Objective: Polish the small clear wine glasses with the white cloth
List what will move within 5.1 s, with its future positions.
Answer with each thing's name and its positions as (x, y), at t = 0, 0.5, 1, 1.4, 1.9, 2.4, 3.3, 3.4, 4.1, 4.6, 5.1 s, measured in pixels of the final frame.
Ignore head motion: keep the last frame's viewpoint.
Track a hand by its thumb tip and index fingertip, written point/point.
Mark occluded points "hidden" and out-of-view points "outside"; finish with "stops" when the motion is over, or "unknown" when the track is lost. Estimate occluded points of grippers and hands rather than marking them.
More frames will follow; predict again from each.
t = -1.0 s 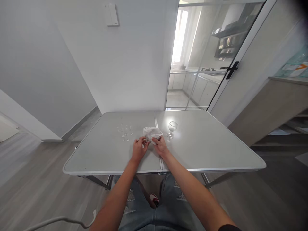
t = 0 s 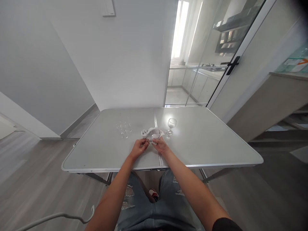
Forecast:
white cloth: (153, 132) (150, 135) (148, 135) (152, 133) (150, 137) (147, 132) (153, 129) (154, 130) (159, 128) (147, 134) (147, 137)
small clear wine glass: (154, 136) (150, 138) (151, 138) (153, 137) (148, 135) (148, 134) (149, 134) (149, 134) (151, 134) (144, 132) (145, 134)
left hand: (149, 142)/(147, 147) (146, 142)/(147, 144) (147, 143)/(148, 145) (148, 143)/(148, 145) (144, 139)/(145, 141) unknown
right hand: (152, 139)/(151, 133) (148, 140)/(145, 140) (146, 136)/(147, 138) (154, 126)/(151, 131) (148, 137)/(151, 131) (141, 142)/(136, 137) (151, 121)/(150, 127) (152, 123)/(152, 127) (162, 124)/(158, 126) (147, 134)/(144, 132) (143, 138)/(145, 135)

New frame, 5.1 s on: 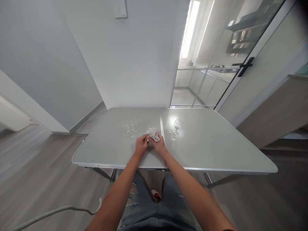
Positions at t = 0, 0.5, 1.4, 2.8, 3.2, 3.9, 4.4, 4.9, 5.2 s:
white cloth: (154, 136) (157, 135) (156, 134) (154, 136) (159, 131) (152, 137) (155, 133) (158, 131) (154, 134)
left hand: (148, 137)/(150, 141) (152, 139)/(153, 138) (149, 137)/(152, 135) (146, 134)/(151, 136) (150, 137)/(150, 134) (144, 134)/(149, 132) (147, 135)/(150, 134) stops
right hand: (149, 138)/(151, 135) (153, 136)/(154, 132) (152, 136)/(153, 135) (154, 140)/(154, 131) (160, 134)/(161, 132) (150, 141)/(152, 132) (155, 136)/(157, 130) (158, 134)/(160, 130) (152, 138)/(156, 129)

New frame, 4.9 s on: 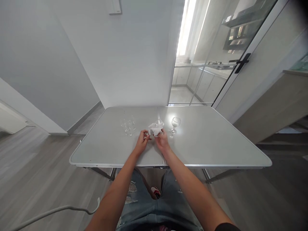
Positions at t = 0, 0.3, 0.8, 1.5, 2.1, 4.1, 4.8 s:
small clear wine glass: (152, 133) (151, 135) (152, 135) (154, 132) (153, 135) (141, 136) (140, 136)
left hand: (149, 135)/(149, 132) (147, 134)/(149, 134) (148, 134)/(148, 134) (151, 137)/(152, 135) (151, 137)/(152, 138) (147, 135)/(147, 135) (147, 136)/(148, 135)
right hand: (156, 133)/(158, 129) (150, 136)/(154, 127) (152, 135)/(156, 126) (161, 130)/(163, 125) (157, 131)/(161, 126) unknown

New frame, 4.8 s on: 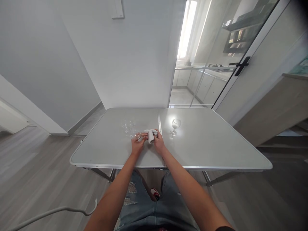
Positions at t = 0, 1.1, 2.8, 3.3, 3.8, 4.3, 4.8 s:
white cloth: hidden (151, 135) (154, 141) (153, 147) (162, 148) (188, 139) (184, 138)
small clear wine glass: (140, 137) (140, 137) (135, 134) (147, 135) (165, 134) (189, 129) (183, 130)

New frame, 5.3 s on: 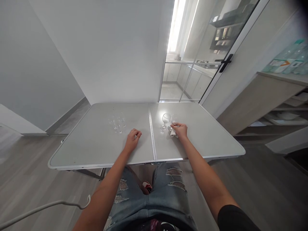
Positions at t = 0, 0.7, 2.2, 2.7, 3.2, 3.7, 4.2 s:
white cloth: (173, 132) (174, 131) (155, 128) (146, 128) (146, 130) (149, 132) (152, 133)
small clear wine glass: (120, 126) (120, 126) (129, 129) (140, 132) (142, 133) (143, 134) (147, 137)
left hand: (140, 133)/(141, 136) (127, 131)/(129, 133) (134, 131)/(128, 123) (141, 135)/(137, 125) (142, 136)/(139, 130) (141, 137)/(140, 134) (144, 140)/(143, 141)
right hand: (171, 125)/(173, 125) (173, 126)/(178, 125) (160, 121)/(157, 125) (149, 130)/(151, 129) (146, 135)/(147, 122) unknown

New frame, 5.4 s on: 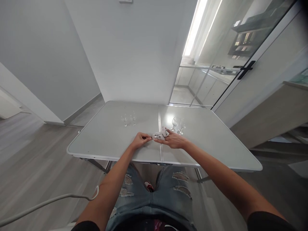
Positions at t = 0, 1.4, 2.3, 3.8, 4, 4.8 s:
white cloth: (161, 134) (162, 130) (156, 132) (158, 127) (154, 126) hidden
small clear wine glass: (156, 137) (156, 135) (153, 134) (152, 130) (147, 126) (152, 130)
left hand: (152, 139)/(152, 141) (151, 137)/(150, 138) (150, 136)/(149, 138) (146, 130)/(146, 134) (145, 130)/(145, 135) (150, 135)/(148, 141)
right hand: (168, 141)/(155, 140) (164, 139)/(155, 131) (159, 133)/(156, 123) (163, 126)/(156, 123) (164, 125)/(151, 122) unknown

